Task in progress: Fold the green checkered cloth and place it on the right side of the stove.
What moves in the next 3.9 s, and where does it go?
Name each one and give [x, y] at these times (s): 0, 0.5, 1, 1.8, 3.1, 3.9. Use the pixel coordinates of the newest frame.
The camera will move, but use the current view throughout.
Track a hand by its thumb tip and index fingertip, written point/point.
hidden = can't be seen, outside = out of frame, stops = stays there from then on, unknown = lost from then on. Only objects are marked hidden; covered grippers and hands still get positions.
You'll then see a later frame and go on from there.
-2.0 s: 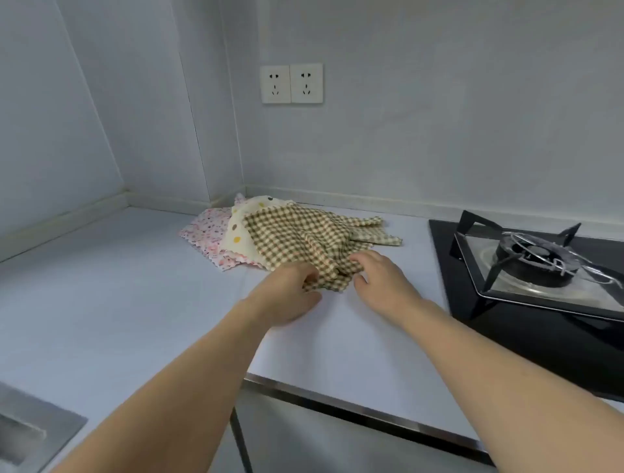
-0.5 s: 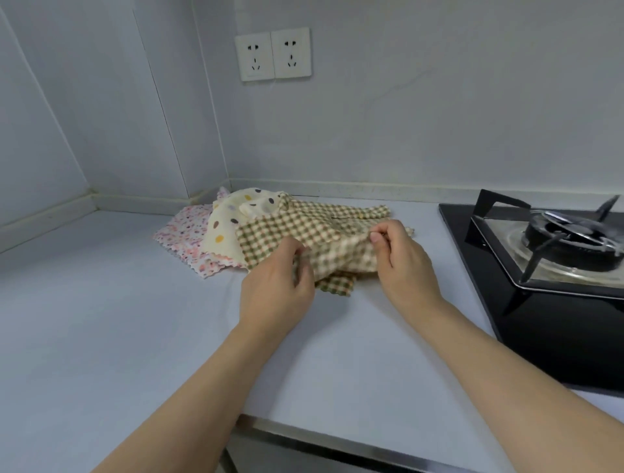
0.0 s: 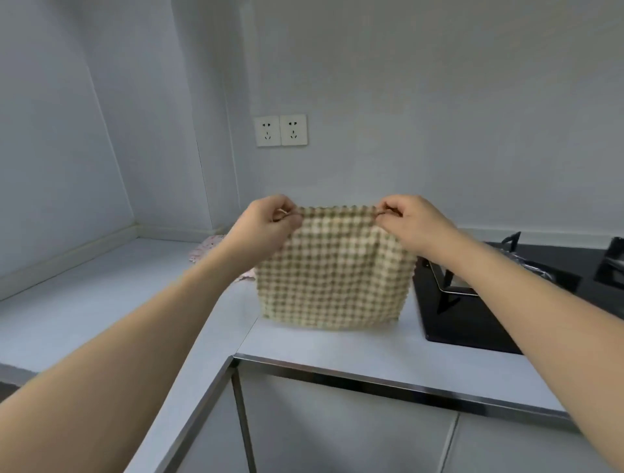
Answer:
green checkered cloth: [334, 266] [349, 323] [339, 322] [338, 320] [335, 318] [347, 332]
left hand: [299, 215]/[297, 220] [293, 251]/[300, 252] [276, 333]/[289, 335] [284, 315]/[285, 319] [276, 283]/[278, 288] [337, 310]/[337, 295]
right hand: [377, 214]/[377, 226] [396, 252]/[378, 250] [396, 321]/[380, 320] [378, 339]/[374, 322] [410, 292]/[403, 293] [359, 308]/[359, 302]

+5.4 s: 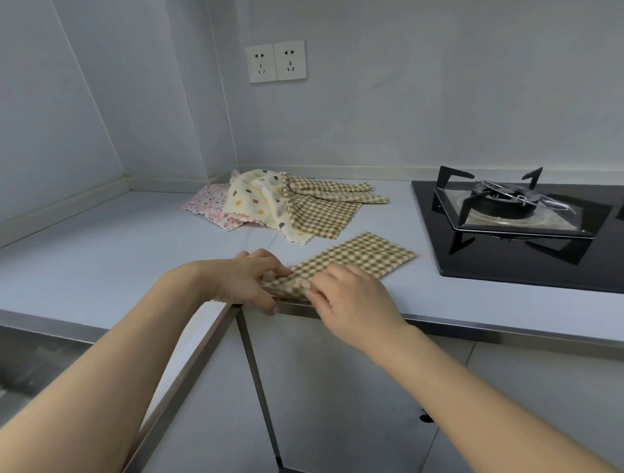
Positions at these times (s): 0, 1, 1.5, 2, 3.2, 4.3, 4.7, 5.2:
green checkered cloth: [343, 263] [370, 269] [369, 261] [365, 261] [378, 267] [365, 267] [359, 269] [342, 274]
left hand: [278, 309]/[290, 274] [357, 243]/[346, 246] [389, 282]/[355, 269] [354, 279]/[349, 269] [366, 227]/[368, 238] [377, 289]/[360, 267] [357, 297]/[348, 288] [321, 298]/[326, 292]
right hand: [310, 292]/[321, 296] [396, 259]/[392, 244] [394, 250]/[390, 256] [401, 255]/[392, 255] [410, 238]/[405, 237] [394, 261]/[376, 260] [389, 262]/[372, 262] [383, 266]/[363, 269]

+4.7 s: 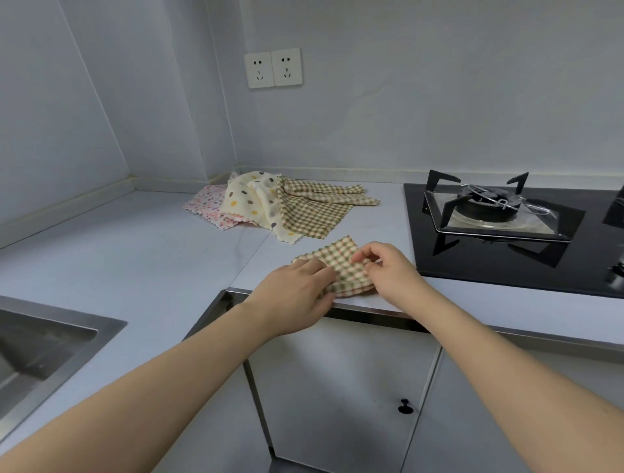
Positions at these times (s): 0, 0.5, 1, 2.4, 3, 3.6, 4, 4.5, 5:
green checkered cloth: [339, 267] [325, 271] [342, 276] [527, 95] outside outside outside outside outside
left hand: [334, 293]/[328, 284] [301, 293]/[309, 289] [305, 254]/[325, 249] [509, 32]/[509, 53] outside outside outside outside outside
right hand: [369, 262]/[352, 261] [363, 265]/[343, 268] [382, 267]/[360, 258] [606, 35]/[596, 48] outside outside outside outside outside

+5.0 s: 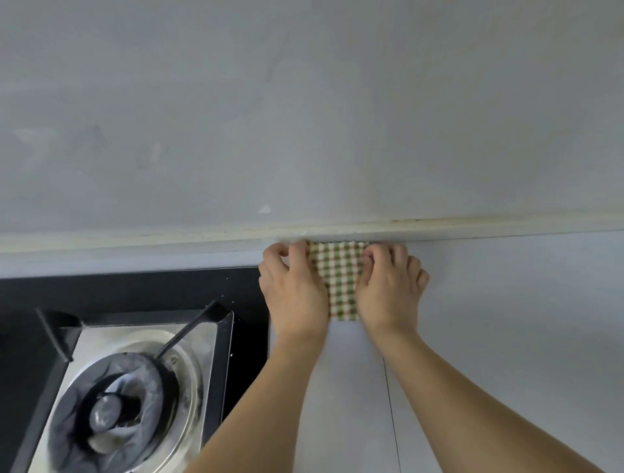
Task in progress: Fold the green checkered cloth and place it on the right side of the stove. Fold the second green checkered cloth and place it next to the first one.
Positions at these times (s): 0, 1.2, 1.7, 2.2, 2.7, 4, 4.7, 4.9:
green checkered cloth: [339, 278] [349, 260] [349, 260] [349, 260] hidden hidden hidden hidden
left hand: [300, 270]/[302, 252] outside outside outside outside unknown
right hand: [372, 263]/[367, 260] outside/[171, 404] outside outside outside unknown

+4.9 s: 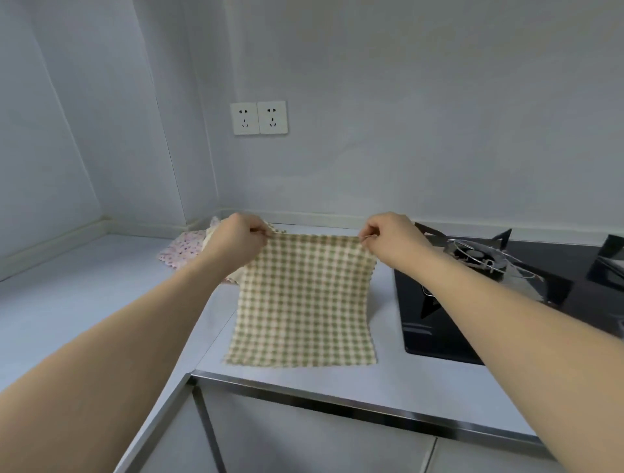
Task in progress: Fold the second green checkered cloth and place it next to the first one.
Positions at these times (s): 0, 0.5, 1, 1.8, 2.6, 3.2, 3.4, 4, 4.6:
green checkered cloth: [305, 299] [302, 310] [301, 308] [304, 319] [314, 335] [324, 336] [323, 328] [312, 336] [309, 336]
left hand: [263, 238]/[273, 241] [253, 330]/[263, 324] [244, 310]/[248, 315] [254, 312]/[247, 318] [299, 336]/[299, 314] [300, 333]/[300, 304] [302, 333]/[299, 301] [283, 312]/[280, 311] [274, 319]/[281, 306]
right hand: [370, 237]/[360, 241] [361, 320]/[349, 320] [333, 329]/[343, 311] [367, 302]/[364, 305] [326, 316]/[329, 304] [336, 321]/[348, 317] [353, 287]/[344, 279] [345, 311]/[375, 302] [341, 315]/[354, 308]

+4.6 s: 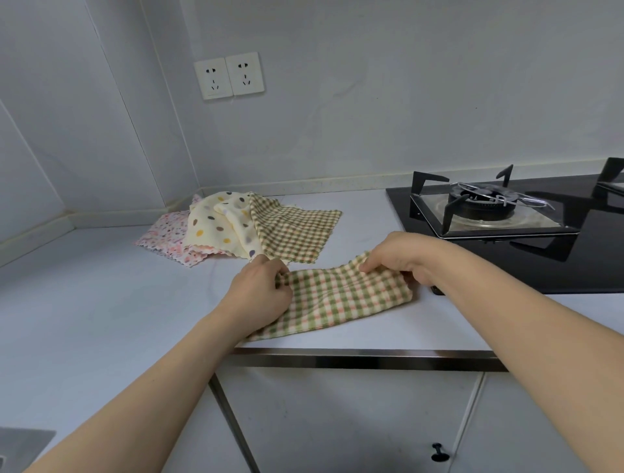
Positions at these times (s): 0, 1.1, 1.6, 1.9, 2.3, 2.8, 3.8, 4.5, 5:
green checkered cloth: [325, 297] [328, 294] [319, 295] [326, 287] [327, 288] [326, 289] [330, 292] [352, 284] [352, 279]
left hand: [284, 283]/[290, 270] [309, 279]/[309, 261] [282, 273]/[276, 281] [274, 275]/[270, 283] [278, 278]/[268, 288] [267, 273]/[267, 274] [301, 278]/[308, 270] [330, 259]/[318, 253] [366, 315]/[362, 322]
right hand: [358, 268]/[369, 260] [349, 261]/[356, 245] [342, 274]/[345, 251] [306, 295]/[316, 268] [278, 327]/[319, 269] [279, 329]/[303, 272] [360, 265]/[372, 285] [381, 263]/[370, 263] [380, 265]/[375, 269]

